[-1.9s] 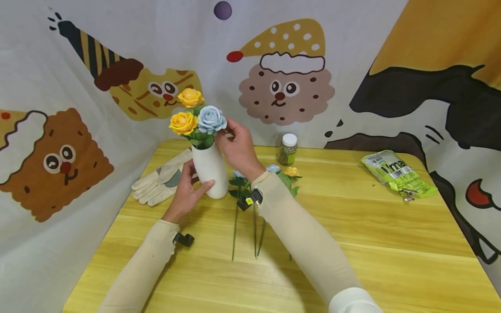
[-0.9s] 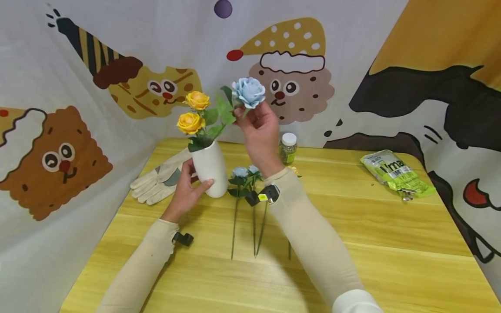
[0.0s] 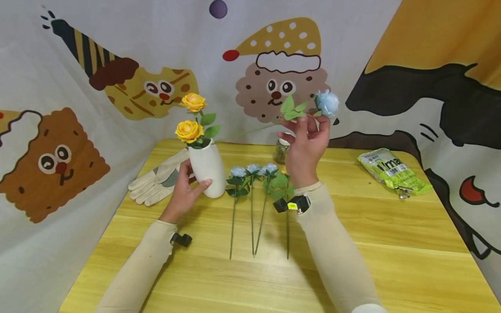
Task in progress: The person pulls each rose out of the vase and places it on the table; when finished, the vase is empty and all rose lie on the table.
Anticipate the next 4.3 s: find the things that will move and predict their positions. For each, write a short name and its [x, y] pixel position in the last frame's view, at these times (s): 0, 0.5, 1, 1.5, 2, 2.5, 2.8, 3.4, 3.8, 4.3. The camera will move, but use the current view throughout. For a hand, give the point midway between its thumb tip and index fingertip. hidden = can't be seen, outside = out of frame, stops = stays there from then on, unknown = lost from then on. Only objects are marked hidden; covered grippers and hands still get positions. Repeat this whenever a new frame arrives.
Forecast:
light blue rose: [326, 104] [331, 119] [316, 141] [314, 157] [306, 170] stops
right hand: [308, 112] [320, 131] [318, 155] [317, 169] [310, 183] [307, 187] [309, 187] [314, 177] [305, 168] [285, 155]

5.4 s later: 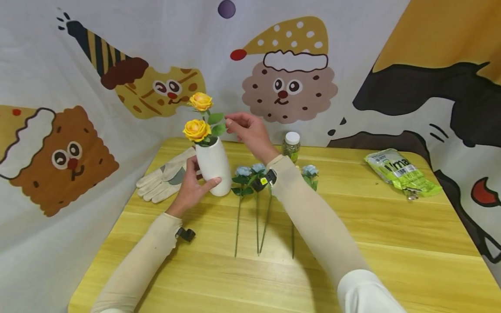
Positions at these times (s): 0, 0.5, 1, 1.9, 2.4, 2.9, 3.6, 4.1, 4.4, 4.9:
yellow rose: [200, 102] [202, 105] [198, 113] [213, 96] [241, 84] [251, 75] [309, 77] [316, 68] [346, 73] [368, 97]
right hand: [227, 120] [214, 117] [205, 126] [213, 113] [232, 99] [241, 97] [287, 91] [295, 84] [322, 88] [347, 111]

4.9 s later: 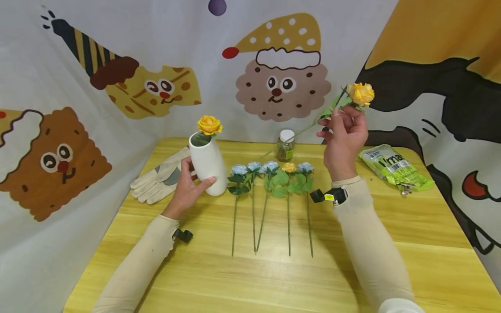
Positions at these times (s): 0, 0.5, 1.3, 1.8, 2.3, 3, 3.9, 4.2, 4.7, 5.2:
yellow rose: [360, 95] [344, 115] [327, 153] [321, 166] stops
right hand: [340, 108] [336, 134] [330, 167] [327, 179] [329, 180] [323, 165] [278, 142] [259, 139] [224, 135] [212, 134]

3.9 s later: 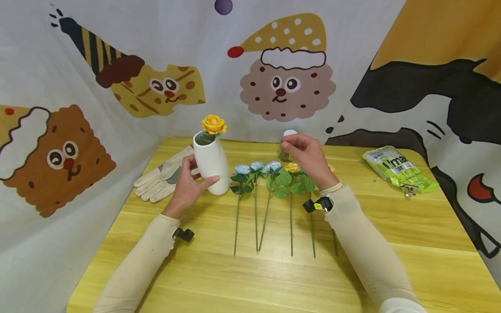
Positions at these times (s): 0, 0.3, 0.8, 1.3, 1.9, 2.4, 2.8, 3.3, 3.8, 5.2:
yellow rose: [214, 124] [214, 124] [214, 124] [213, 124] [214, 123] [214, 106] [231, 90] [285, 84] [337, 88] [339, 144]
right hand: [282, 142] [263, 139] [228, 134] [216, 133] [214, 131] [213, 116] [224, 104] [269, 94] [318, 100] [340, 157]

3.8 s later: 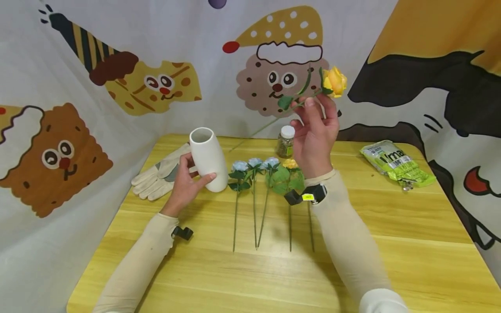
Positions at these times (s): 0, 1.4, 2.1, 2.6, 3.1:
yellow rose: [333, 83] [336, 140] [349, 154] [342, 161] [344, 164]
right hand: [314, 95] [337, 153] [349, 165] [347, 170] [348, 174]

